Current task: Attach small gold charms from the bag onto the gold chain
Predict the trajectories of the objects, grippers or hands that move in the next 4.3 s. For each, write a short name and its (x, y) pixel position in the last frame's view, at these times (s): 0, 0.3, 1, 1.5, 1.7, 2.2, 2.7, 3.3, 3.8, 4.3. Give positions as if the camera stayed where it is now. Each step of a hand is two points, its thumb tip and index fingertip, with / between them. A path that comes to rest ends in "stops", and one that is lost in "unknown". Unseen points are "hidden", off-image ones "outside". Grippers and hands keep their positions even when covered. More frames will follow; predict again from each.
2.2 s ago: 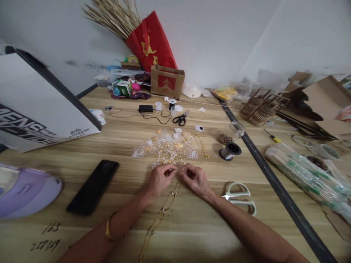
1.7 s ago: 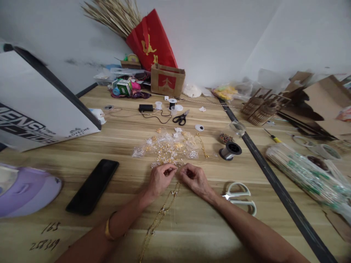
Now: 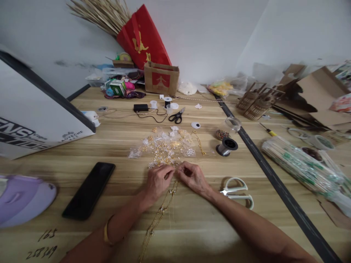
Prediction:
left hand: (172, 172)/(176, 173) (173, 172)/(177, 172) (175, 171)/(176, 173) (174, 171)/(175, 174) (173, 170)/(174, 173) (171, 168)/(172, 172) (170, 167)/(171, 172) (169, 166)/(170, 169) (169, 164)/(169, 165) (170, 164)/(168, 165)
right hand: (179, 172)/(179, 175) (178, 171)/(179, 174) (178, 172)/(179, 176) (177, 174)/(179, 177) (176, 173)/(177, 173) (182, 163)/(179, 171) (184, 163)/(184, 163) (189, 170)/(189, 174) (191, 172)/(190, 174) (194, 164)/(193, 166)

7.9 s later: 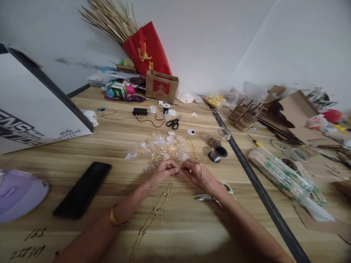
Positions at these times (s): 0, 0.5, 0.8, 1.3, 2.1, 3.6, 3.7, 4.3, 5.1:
left hand: (182, 170)/(179, 172) (179, 168)/(177, 169) (177, 166)/(175, 167) stops
right hand: (183, 170)/(181, 174) (185, 170)/(183, 173) (185, 171)/(184, 174) (182, 172)/(180, 173) (177, 171)/(176, 174) stops

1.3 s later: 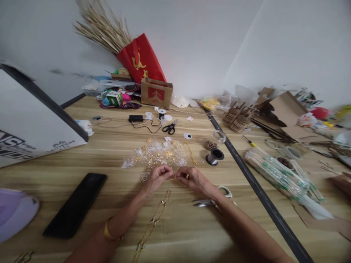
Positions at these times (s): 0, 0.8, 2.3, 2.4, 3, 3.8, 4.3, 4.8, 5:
left hand: (175, 173)/(173, 174) (175, 174)/(175, 175) (175, 174)/(175, 178) (175, 174)/(175, 178) (173, 173)/(172, 176) (174, 173)/(172, 177) (170, 169)/(169, 171) (167, 166)/(168, 166) (172, 173)/(176, 170)
right hand: (180, 179)/(178, 180) (174, 178)/(174, 180) (173, 177)/(175, 180) (173, 177)/(176, 180) (174, 174)/(176, 178) (174, 176)/(176, 179) (175, 174)/(177, 178) (177, 170)/(179, 174) (178, 171)/(179, 174)

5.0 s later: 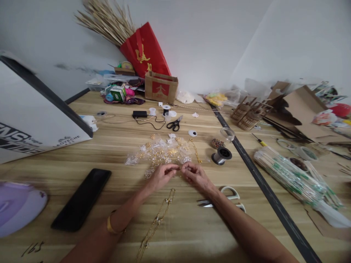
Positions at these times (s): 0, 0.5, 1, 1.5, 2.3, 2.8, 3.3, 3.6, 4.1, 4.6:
short gold beaded strand on thin thread: (180, 172) (181, 177) (182, 178) (182, 182) (181, 182) (181, 183) (182, 184) stops
left hand: (177, 172)/(181, 168) (185, 183)/(187, 176) (183, 177)/(186, 179) (183, 179)/(184, 184) (184, 178)/(185, 184) (185, 182)/(185, 187) (186, 182)/(185, 186) stops

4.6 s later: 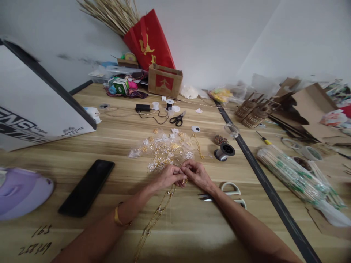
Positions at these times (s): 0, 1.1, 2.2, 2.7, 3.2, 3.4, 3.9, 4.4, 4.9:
left hand: (190, 177)/(187, 181) (190, 178)/(187, 181) (188, 173)/(187, 178) (188, 174)/(187, 175) (189, 174)/(187, 177) (189, 174)/(187, 178) (187, 175)/(187, 179) (187, 174)/(186, 178) (186, 170)/(185, 175)
right hand: (182, 168)/(183, 171) (182, 168)/(183, 171) (185, 166)/(185, 168) (186, 165)/(186, 168) (185, 165)/(185, 168) (185, 166)/(185, 168) (184, 166)/(185, 169) (185, 165)/(185, 168) (186, 164)/(184, 164)

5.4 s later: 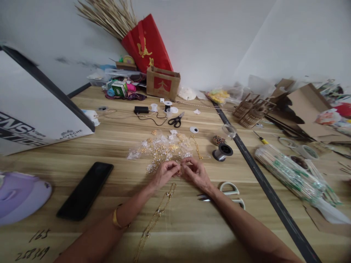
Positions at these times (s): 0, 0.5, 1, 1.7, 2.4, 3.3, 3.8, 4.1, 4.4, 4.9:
short gold beaded strand on thin thread: (180, 171) (180, 171) (180, 170) (182, 172) (182, 171) (184, 165) (184, 166) (183, 168) (181, 169) (179, 169)
left hand: (183, 167)/(181, 172) (182, 167)/(180, 172) (181, 168)/(180, 173) (183, 170)/(182, 173) (183, 168)/(182, 173) (176, 175)/(178, 177) (173, 184)/(174, 187) (173, 183)/(174, 186) (172, 184)/(173, 187) (170, 184)/(173, 187)
right hand: (183, 166)/(181, 164) (183, 170)/(178, 167) (182, 168)/(179, 166) (183, 168)/(182, 169) (184, 166)/(184, 168) (187, 164)/(188, 166) (187, 164)/(187, 167) (185, 166)/(185, 168) (183, 168)/(184, 170) (181, 169)/(183, 172)

